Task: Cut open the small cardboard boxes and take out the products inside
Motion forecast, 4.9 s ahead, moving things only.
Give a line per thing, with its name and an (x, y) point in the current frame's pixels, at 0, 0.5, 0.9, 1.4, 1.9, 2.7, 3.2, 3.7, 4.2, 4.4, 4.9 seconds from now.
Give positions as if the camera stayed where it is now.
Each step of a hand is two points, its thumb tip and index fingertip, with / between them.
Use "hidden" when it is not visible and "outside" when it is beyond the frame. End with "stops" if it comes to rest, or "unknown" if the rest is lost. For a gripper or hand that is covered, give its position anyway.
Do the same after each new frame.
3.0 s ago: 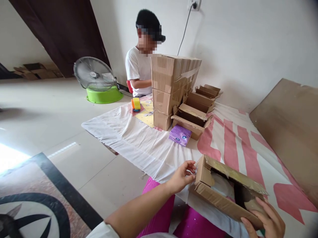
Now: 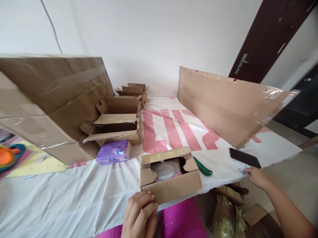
left hand: (149, 207)/(156, 208) (146, 193)/(158, 182) (145, 199)/(158, 184) (145, 200)/(157, 186) (145, 200)/(156, 189) (152, 211)/(153, 177) (144, 178)/(147, 188) (136, 187)/(145, 174) (148, 189)/(159, 183) (155, 185)/(155, 181) (144, 178)/(148, 177)
right hand: (247, 170)/(246, 171) (197, 175)/(193, 166) (167, 169)/(163, 163) (171, 156)/(170, 161) (192, 147)/(188, 145) (201, 166)/(197, 164) (195, 166)/(197, 170) (203, 174)/(197, 173) (184, 179)/(180, 176) (181, 178)/(185, 175) (196, 162)/(188, 164)

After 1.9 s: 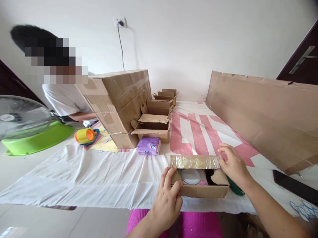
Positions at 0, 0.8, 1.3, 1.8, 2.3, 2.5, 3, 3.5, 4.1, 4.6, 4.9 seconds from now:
small cardboard box with yellowish tape: (198, 177) (199, 180) (198, 175) (198, 176) (197, 180) (197, 178) (200, 180) (198, 178) (198, 181) (197, 183) (196, 179)
left hand: (173, 195)/(183, 188) (178, 207)/(181, 175) (174, 174)/(175, 184) (168, 179)/(175, 171) (176, 185)/(186, 183) (183, 183)/(183, 180) (174, 173)/(176, 174) (175, 173)/(170, 154) (175, 176)/(168, 157) (188, 190)/(188, 174) (193, 195)/(188, 190)
right hand: (222, 156)/(218, 153) (233, 180)/(227, 176) (225, 178)/(227, 183) (236, 189)/(227, 185) (212, 188)/(207, 183) (209, 186)/(213, 183) (227, 173)/(217, 174) (223, 175)/(220, 161) (208, 174)/(206, 176) (203, 182)/(193, 169) (199, 182)/(193, 174)

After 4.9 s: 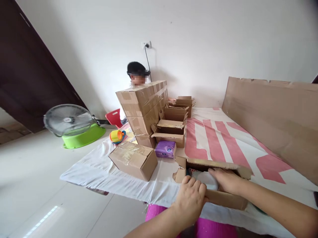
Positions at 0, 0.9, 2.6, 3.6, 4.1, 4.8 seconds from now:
small cardboard box with yellowish tape: (211, 183) (173, 165) (173, 168) (171, 149) (172, 142) (173, 135)
pink and teal wet wipes pack: (205, 180) (244, 178) (222, 153) (211, 160) (210, 161) (204, 169)
left hand: (208, 199)/(203, 193) (158, 172)/(163, 167) (216, 206)/(219, 192) (173, 160)/(171, 160) (173, 149)/(171, 150) (202, 172)/(198, 154)
right hand: (215, 188)/(208, 179) (263, 190)/(260, 176) (234, 154)/(227, 158) (223, 160)/(220, 156) (222, 160)/(219, 157) (208, 176)/(208, 161)

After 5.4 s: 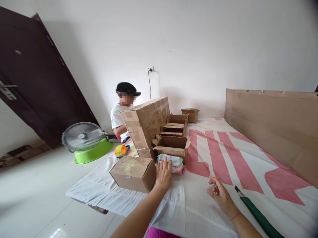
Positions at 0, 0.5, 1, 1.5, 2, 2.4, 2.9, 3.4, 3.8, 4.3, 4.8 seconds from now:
green utility knife: (257, 213) (257, 213) (257, 213) (257, 213) (257, 213) (257, 213) (257, 213) (257, 213) (241, 198) (205, 173) (185, 178)
small cardboard box with clear tape: (133, 174) (133, 174) (143, 177) (198, 197) (194, 194) (194, 192) (193, 192) (197, 194) (194, 196) (193, 197) (191, 201)
left hand: (168, 170)/(170, 160) (164, 171)/(165, 161) (128, 170)/(126, 168) (175, 187)/(172, 179) (174, 189)/(170, 180) (176, 186)/(171, 178) (174, 187)/(170, 178) (174, 190)/(176, 182) (174, 190)/(173, 180) stops
right hand: (208, 188)/(208, 178) (208, 188)/(208, 183) (207, 188)/(207, 185) (216, 181)/(217, 177) (243, 191)/(243, 191) outside outside outside (247, 203)/(244, 194) (216, 177)/(210, 166) (195, 181)/(180, 175)

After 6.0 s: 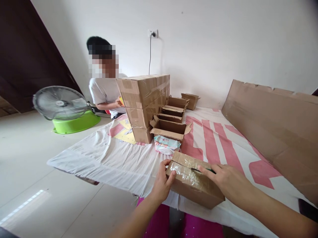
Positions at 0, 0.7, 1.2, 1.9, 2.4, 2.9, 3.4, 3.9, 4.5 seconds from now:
green utility knife: (210, 171) (218, 175) (198, 166) (211, 175) (243, 178) hidden hidden hidden (271, 199)
small cardboard box with clear tape: (195, 180) (196, 179) (195, 179) (200, 182) (200, 181) (208, 189) (207, 187) (206, 183) (187, 165)
left hand: (173, 170)/(171, 161) (173, 170)/(171, 161) (173, 170)/(172, 162) (177, 171)/(176, 163) (178, 176)/(174, 166) (182, 204)/(190, 202) (188, 215)/(193, 198) (190, 200)/(186, 176) (169, 173)/(162, 172)
right hand: (221, 175)/(200, 168) (243, 180)/(215, 170) (209, 170)/(193, 163) (229, 182)/(207, 173) (253, 181)/(239, 170) (239, 185)/(233, 177) (228, 190)/(225, 183) (239, 188)/(232, 183) (228, 180)/(222, 171)

